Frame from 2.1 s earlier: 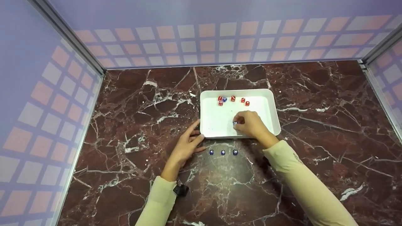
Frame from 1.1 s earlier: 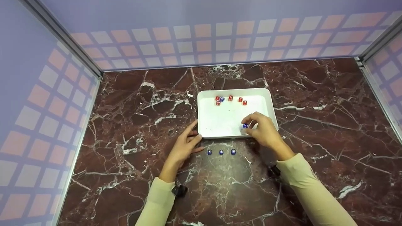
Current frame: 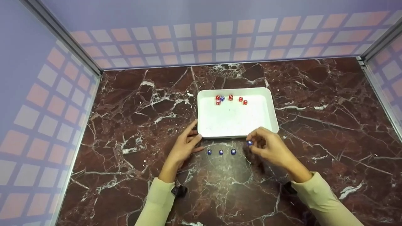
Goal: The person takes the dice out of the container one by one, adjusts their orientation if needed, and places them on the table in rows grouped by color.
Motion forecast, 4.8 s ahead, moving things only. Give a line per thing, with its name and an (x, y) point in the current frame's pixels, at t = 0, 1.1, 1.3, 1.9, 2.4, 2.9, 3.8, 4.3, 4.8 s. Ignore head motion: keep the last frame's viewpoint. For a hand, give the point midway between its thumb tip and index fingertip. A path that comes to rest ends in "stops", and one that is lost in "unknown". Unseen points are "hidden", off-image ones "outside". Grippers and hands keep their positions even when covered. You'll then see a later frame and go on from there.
blue die: (250, 143) (246, 152) stops
right hand: (247, 142) (244, 151) (243, 151) (243, 151) (241, 151) (236, 137) (224, 110) (224, 99) (221, 97)

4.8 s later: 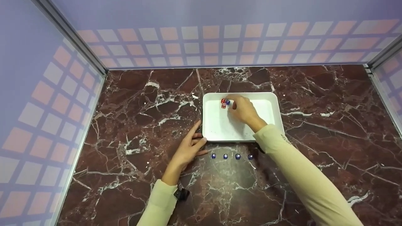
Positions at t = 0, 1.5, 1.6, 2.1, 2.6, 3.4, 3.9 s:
blue die: (227, 102) (239, 113) (240, 114) (249, 119) (261, 138) (267, 151) (266, 152)
right hand: (227, 100) (237, 112) (238, 113) (246, 119) (257, 137) (262, 149) (261, 150)

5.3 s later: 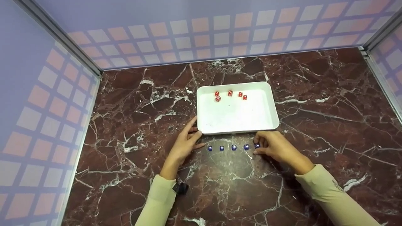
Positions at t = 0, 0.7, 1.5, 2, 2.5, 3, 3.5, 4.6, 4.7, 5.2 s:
red die: (245, 97) (245, 97) (245, 97) (245, 97) (245, 97) (245, 97) (244, 100) (244, 109) stops
right hand: (252, 146) (248, 144) (249, 116) (248, 103) (244, 98) (243, 97) (243, 100) (243, 109) stops

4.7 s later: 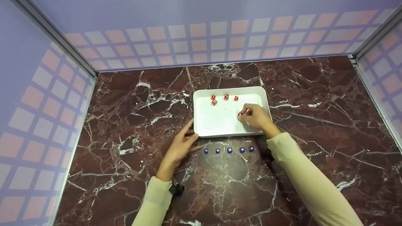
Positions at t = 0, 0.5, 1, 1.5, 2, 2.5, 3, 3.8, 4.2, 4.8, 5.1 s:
red die: (240, 114) (239, 115) (229, 125) (212, 158) (208, 162) stops
right hand: (239, 114) (237, 115) (226, 124) (209, 155) (204, 160) (204, 161) (204, 160) (230, 119) (232, 111) (236, 96) (234, 96)

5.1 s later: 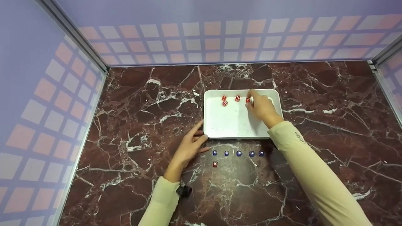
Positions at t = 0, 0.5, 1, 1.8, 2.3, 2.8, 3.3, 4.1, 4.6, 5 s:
red die: (248, 100) (248, 102) (253, 104) (235, 143) (226, 158) (227, 163) stops
right hand: (246, 98) (247, 100) (251, 103) (232, 142) (224, 157) (225, 161) (225, 162) (225, 162) (223, 162) (228, 140)

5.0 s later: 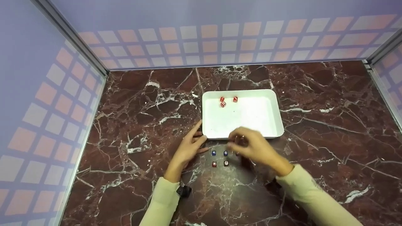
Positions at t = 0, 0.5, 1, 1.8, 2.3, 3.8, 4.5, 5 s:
red die: (235, 99) (235, 99) (235, 99) (236, 102) (237, 107) (237, 107) (238, 121) (241, 139)
right hand: (226, 140) (235, 105) (236, 101) (234, 101) (234, 106) (234, 107) (235, 120) (237, 138)

